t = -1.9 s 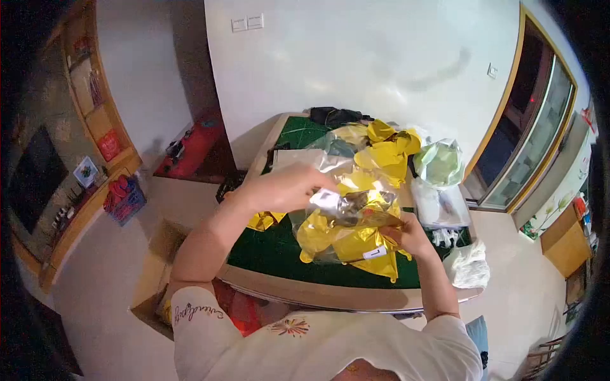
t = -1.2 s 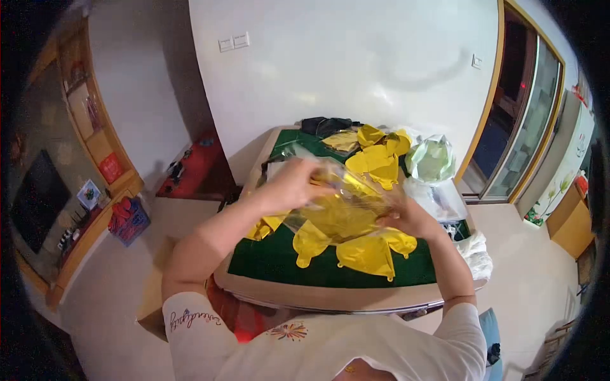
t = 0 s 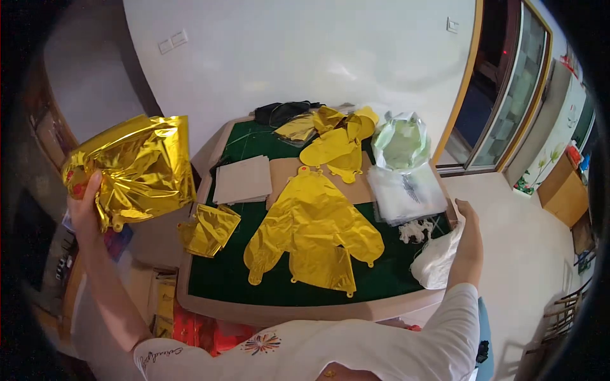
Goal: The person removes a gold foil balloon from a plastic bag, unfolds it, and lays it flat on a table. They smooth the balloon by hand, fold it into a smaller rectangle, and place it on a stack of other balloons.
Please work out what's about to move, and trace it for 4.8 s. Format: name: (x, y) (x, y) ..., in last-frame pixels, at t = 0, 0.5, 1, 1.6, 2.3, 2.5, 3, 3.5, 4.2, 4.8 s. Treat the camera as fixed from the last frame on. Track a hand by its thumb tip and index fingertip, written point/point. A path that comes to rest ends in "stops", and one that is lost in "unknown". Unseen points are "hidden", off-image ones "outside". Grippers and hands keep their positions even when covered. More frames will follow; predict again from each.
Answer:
bundle of gold foil balloons: (132, 171) (232, 223) (246, 251) (252, 249) (219, 250) (210, 242) (185, 228) (149, 227) (188, 212) (246, 146)
left hand: (95, 174)/(93, 162) (200, 215)/(197, 200) (194, 250)/(219, 237) (218, 242)/(231, 244) (167, 182)/(181, 185) (147, 171)/(161, 164) (113, 155)/(130, 151) (110, 161)/(129, 160) (135, 133)/(145, 131) (208, 167)/(209, 166)
right hand: (454, 199)/(457, 200) (340, 184)/(332, 165) (284, 242)/(290, 230) (290, 243)/(291, 233) (273, 262)/(247, 255) (279, 260)/(252, 251) (324, 265)/(291, 259) (252, 303)/(254, 265) (286, 253)/(282, 247) (277, 150)/(278, 151)

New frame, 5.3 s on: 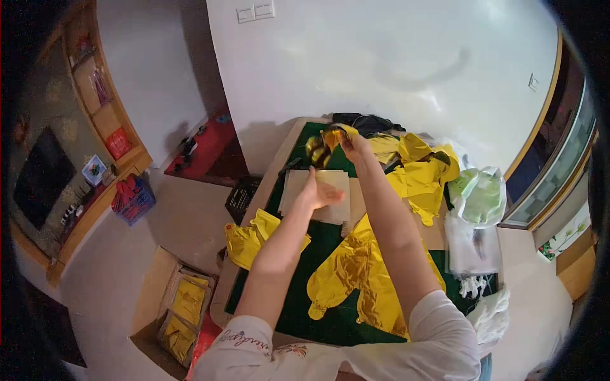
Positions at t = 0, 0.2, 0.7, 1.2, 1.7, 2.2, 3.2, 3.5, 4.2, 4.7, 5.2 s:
bundle of gold foil balloons: (324, 145) (334, 154) (319, 171) (320, 169) (321, 166) stops
left hand: (316, 167)/(331, 187) (289, 155)/(305, 166) (299, 188)/(293, 183) (313, 198)/(313, 197) (313, 187)/(310, 187) (311, 194)/(310, 189) (315, 188)/(312, 187) (315, 182)/(309, 185) (315, 190)/(309, 187) (316, 187)/(312, 185) (310, 191)/(304, 190)
right hand: (345, 129)/(344, 128) (352, 153)/(350, 156) (325, 198)/(325, 184) (326, 201)/(320, 194) (322, 192)/(324, 193) (326, 182)/(330, 183) (321, 194)/(323, 187) (324, 186)/(325, 184) (326, 184)/(327, 179) (327, 181)/(330, 179) (324, 185)/(330, 182)

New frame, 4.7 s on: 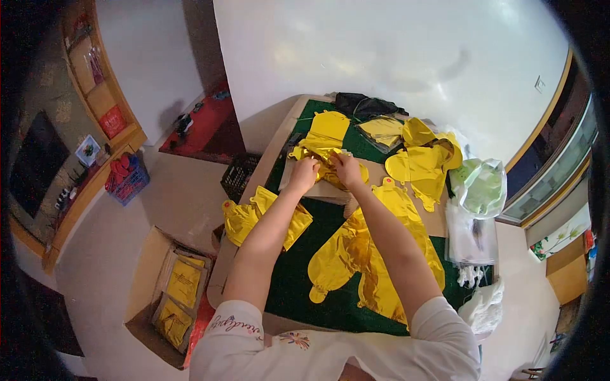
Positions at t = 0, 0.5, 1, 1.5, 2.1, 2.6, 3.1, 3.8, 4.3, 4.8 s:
bundle of gold foil balloons: (324, 142) (323, 142) (322, 141) (316, 149) (324, 149) (328, 155) stops
single gold foil balloon: hidden hidden hidden (338, 154) (354, 76) (366, 271) (422, 276) (438, 222) (399, 259) (387, 264)
left hand: (319, 166)/(315, 163) (313, 169)/(308, 168) (315, 164)/(309, 164) (317, 173)/(316, 159) (336, 159)/(336, 160) (318, 207)/(331, 183) (408, 248)/(421, 192) (442, 178)/(430, 134) (381, 224)/(373, 201) (380, 285)/(381, 274)
right hand: (331, 160)/(334, 158) (327, 164)/(333, 161) (324, 165)/(330, 162) (338, 137)/(339, 135) (407, 53)/(407, 50) (382, 327)/(371, 320) (426, 331)/(425, 326) (452, 281)/(452, 273) (402, 315)/(400, 310) (401, 312)/(401, 306)

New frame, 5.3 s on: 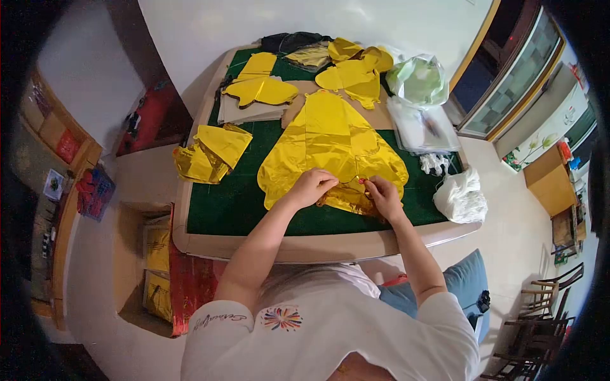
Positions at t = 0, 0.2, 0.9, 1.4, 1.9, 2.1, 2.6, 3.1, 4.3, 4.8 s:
left hand: (336, 184)/(335, 182) (335, 182)/(334, 181) (334, 184)/(333, 182) (334, 184)/(332, 182) (316, 158)/(312, 144) (318, 151)/(309, 131) (318, 143)/(307, 127) (316, 146)/(307, 130) (307, 154)/(305, 150) (310, 151)/(307, 144)
right hand: (366, 183)/(367, 187) (366, 183)/(367, 187) (367, 190)/(374, 183) (361, 207)/(363, 200) (363, 152)/(364, 138) (353, 143)/(357, 126) (352, 129)/(356, 123) (353, 132)/(359, 131) (336, 200)/(333, 177) (353, 153)/(357, 146)

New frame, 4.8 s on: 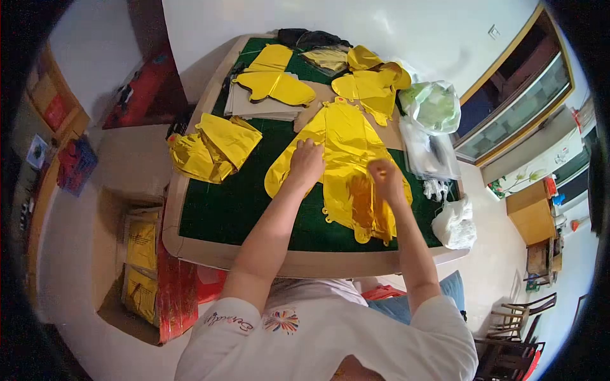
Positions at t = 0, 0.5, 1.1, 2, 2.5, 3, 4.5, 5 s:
right hand: (368, 171)/(372, 165) (363, 144)/(367, 152) (363, 147)/(368, 152) (363, 144)/(368, 145) (361, 146)/(367, 148) (366, 145)/(373, 145) (376, 174)/(380, 174) (371, 173)/(375, 176)

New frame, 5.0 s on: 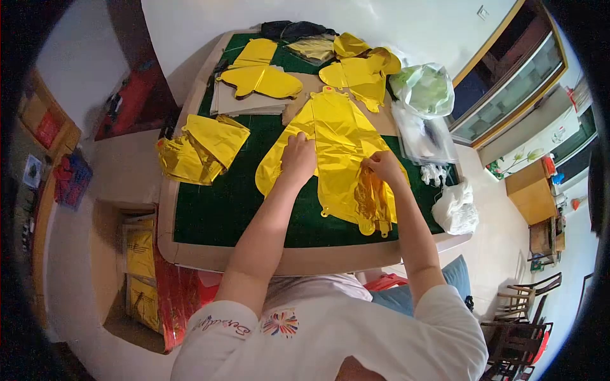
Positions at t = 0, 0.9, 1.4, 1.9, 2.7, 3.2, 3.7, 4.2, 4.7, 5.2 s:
single gold foil balloon: (338, 155) (339, 154) (338, 154) (345, 155) (344, 158) (344, 169) (348, 170) (345, 162) (348, 166) (348, 169)
left hand: (311, 151)/(310, 148) (312, 149)/(311, 150) (312, 151)/(312, 148) (311, 138)/(313, 128) (295, 178)/(288, 159) (292, 204)/(284, 184) (335, 160)/(332, 142) (350, 159)/(346, 141) stops
right hand: (365, 162)/(370, 165) (370, 154)/(367, 143) (369, 154)/(365, 142) (413, 152)/(415, 144) (404, 161)/(401, 154) (406, 188)/(402, 178) (391, 154)/(392, 154) (382, 151)/(390, 154) (390, 141)/(386, 142) (368, 156)/(362, 140)

